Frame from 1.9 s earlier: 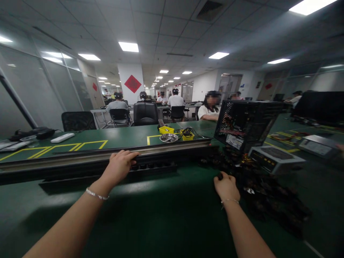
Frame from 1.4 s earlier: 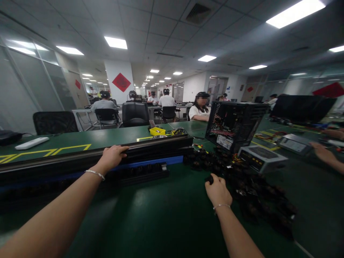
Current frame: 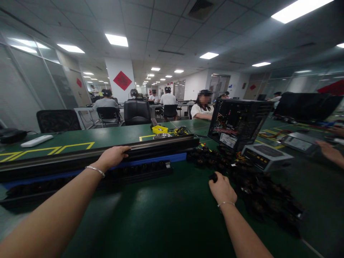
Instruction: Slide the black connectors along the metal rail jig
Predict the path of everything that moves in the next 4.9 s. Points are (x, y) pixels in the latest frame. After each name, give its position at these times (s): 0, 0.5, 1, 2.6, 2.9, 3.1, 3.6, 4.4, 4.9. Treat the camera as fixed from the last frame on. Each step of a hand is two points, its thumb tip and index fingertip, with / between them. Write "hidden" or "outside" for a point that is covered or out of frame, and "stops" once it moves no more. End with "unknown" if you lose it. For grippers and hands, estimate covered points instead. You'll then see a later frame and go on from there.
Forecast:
long empty black metal rail: (105, 156) (103, 145) (113, 144) (123, 150) (112, 154) stops
black rail jig with row of connectors: (105, 178) (105, 178) (105, 178) (105, 178) (105, 178) (105, 178) (95, 184) (86, 217) outside
left hand: (126, 155)/(130, 149) (123, 141)/(124, 137) (130, 144)/(132, 140) (140, 145)/(132, 150) unknown
right hand: (213, 178)/(215, 172) (213, 178)/(215, 173) (213, 179)/(216, 173) (213, 179)/(216, 174) (213, 178)/(216, 173) (213, 177)/(216, 171) (202, 177)/(202, 167) (176, 193)/(172, 184) (180, 215)/(173, 203)

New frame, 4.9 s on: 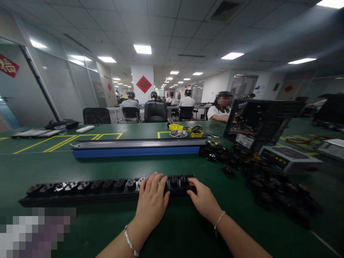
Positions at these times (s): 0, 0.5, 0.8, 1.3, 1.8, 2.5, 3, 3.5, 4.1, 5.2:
black rail jig with row of connectors: (112, 190) (118, 181) (113, 180) stops
black connector: (183, 180) (183, 180) (183, 180) (182, 172) (183, 172) (184, 172) (186, 171) (186, 170) stops
left hand: (166, 191)/(166, 179) (170, 188)/(170, 172) (169, 185)/(169, 170) (175, 193)/(179, 175) (172, 192)/(179, 176) (174, 195)/(181, 179) stops
right hand: (190, 189)/(185, 180) (185, 186)/(185, 176) (181, 176)/(186, 166) (180, 172)/(180, 166) (180, 173)/(180, 167) (182, 172)/(181, 168) (184, 172)/(183, 166) (184, 172)/(183, 166) (185, 172)/(184, 167) (186, 172)/(186, 167)

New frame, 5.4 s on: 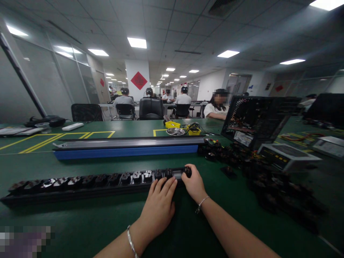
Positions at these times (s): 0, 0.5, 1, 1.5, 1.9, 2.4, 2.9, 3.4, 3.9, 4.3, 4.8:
black connector: (188, 171) (189, 171) (189, 171) (191, 170) (191, 170) (193, 170) (201, 168) (224, 170) (223, 169) (224, 169) (229, 173)
right hand: (185, 173)/(184, 167) (186, 173)/(185, 167) (186, 173)/(186, 167) (187, 173)/(188, 166) (188, 173)/(189, 166) (188, 173)/(190, 166) (196, 170)/(198, 165) (219, 172)/(220, 170) (221, 170)/(219, 166) (225, 172)/(220, 165) (175, 174)/(173, 165)

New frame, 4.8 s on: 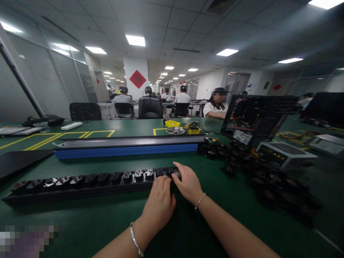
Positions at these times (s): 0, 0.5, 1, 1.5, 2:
left hand: (169, 194)/(174, 181) (168, 193)/(173, 186) (166, 193)/(173, 185) (166, 193)/(172, 188) (166, 192)/(172, 189)
right hand: (176, 173)/(174, 163) (168, 173)/(169, 167) (170, 173)/(170, 168) (171, 173)/(171, 168) (173, 172)/(172, 170)

